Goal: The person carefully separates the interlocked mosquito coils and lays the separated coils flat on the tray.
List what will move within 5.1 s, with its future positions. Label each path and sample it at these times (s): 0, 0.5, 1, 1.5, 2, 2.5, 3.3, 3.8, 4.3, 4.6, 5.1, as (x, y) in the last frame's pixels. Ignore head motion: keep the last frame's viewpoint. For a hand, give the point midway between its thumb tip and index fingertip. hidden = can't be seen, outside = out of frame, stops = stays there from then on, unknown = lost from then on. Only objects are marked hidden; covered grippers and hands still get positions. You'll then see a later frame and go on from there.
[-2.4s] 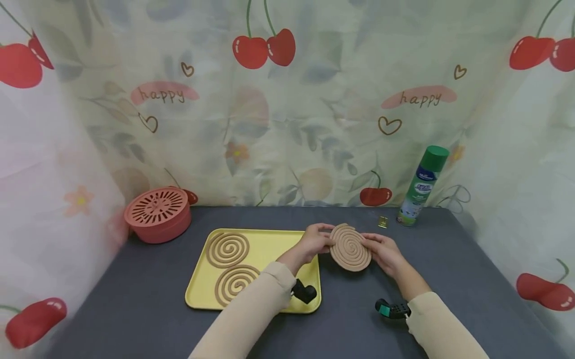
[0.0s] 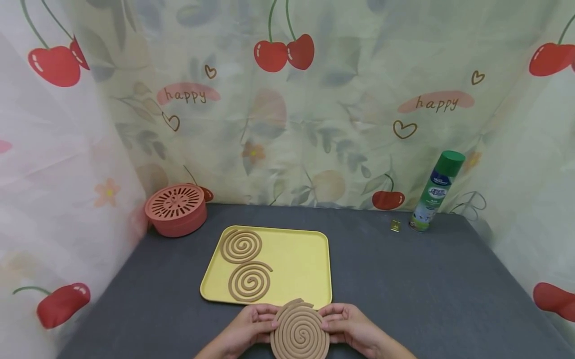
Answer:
brown spiral mosquito coil: (301, 334) (301, 336) (302, 337) (302, 338) (303, 338) (303, 339) (303, 340) (303, 339) (304, 336) (307, 330) (310, 326)
left hand: (285, 314) (286, 316) (285, 313) (286, 314) (286, 315) (286, 315) (286, 316) (287, 316) (286, 315) (286, 314) (279, 302)
right hand: (317, 315) (310, 305) (310, 307) (313, 308) (312, 313) (314, 322) (314, 326) (314, 325) (316, 323) (320, 316) (322, 311)

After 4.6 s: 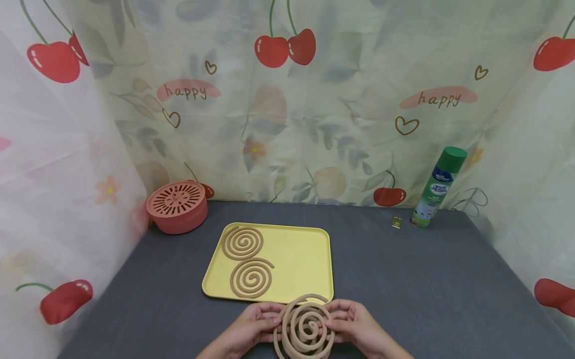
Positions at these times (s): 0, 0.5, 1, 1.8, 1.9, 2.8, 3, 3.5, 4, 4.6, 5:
brown spiral mosquito coil: (300, 331) (295, 323) (291, 276) (283, 243) stops
brown spiral mosquito coil: (309, 326) (311, 322) (314, 323) (316, 324) (316, 324) (318, 323) (318, 323) (318, 322) (319, 317) (304, 286) (300, 280)
left hand: (287, 310) (281, 298) (275, 256) (268, 230) (269, 230) (264, 230) (265, 230) (268, 227) (268, 226) (259, 226) (258, 223)
right hand: (321, 312) (324, 307) (328, 307) (328, 309) (329, 308) (330, 308) (330, 307) (331, 308) (331, 302) (315, 274) (311, 269)

